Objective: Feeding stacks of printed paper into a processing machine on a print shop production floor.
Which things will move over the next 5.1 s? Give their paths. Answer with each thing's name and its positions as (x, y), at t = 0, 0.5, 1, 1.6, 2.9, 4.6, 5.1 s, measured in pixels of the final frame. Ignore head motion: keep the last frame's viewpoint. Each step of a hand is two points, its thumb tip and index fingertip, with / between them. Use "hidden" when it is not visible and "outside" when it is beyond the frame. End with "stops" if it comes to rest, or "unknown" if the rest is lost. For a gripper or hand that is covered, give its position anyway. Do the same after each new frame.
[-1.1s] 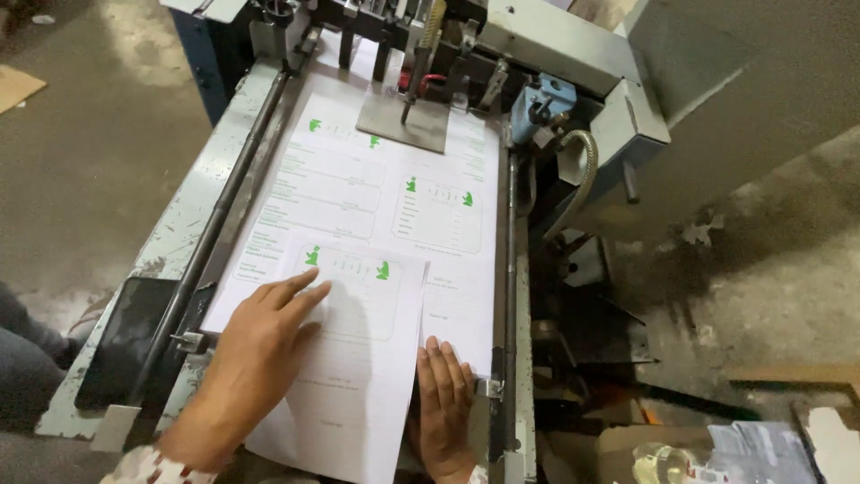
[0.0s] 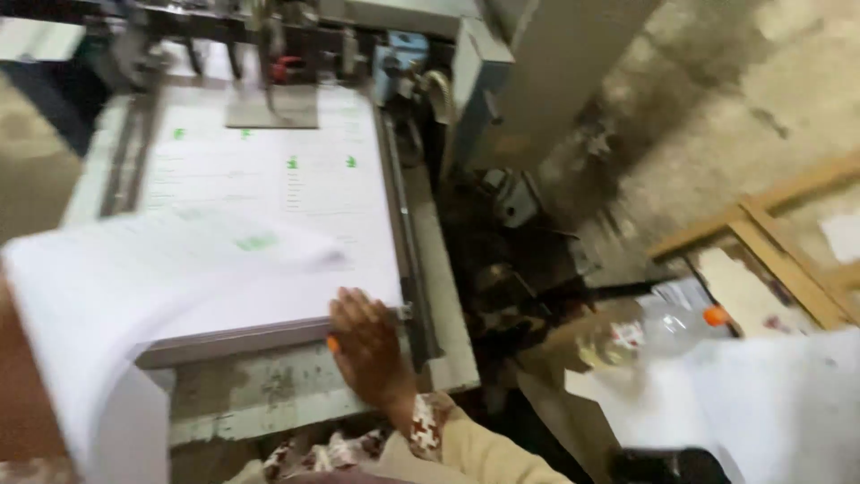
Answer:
folded white sheet with green print: (141, 316) (213, 270) (252, 245) (261, 234) (243, 229) outside outside
clear plastic bottle with orange cap: (648, 332) (648, 332) (642, 331) (674, 259) (359, 199) stops
right hand: (337, 338)/(329, 314) (338, 351)/(337, 310) (686, 287)/(734, 278) (754, 225)/(737, 218) (319, 358)/(316, 328) (272, 351)/(274, 317) unknown

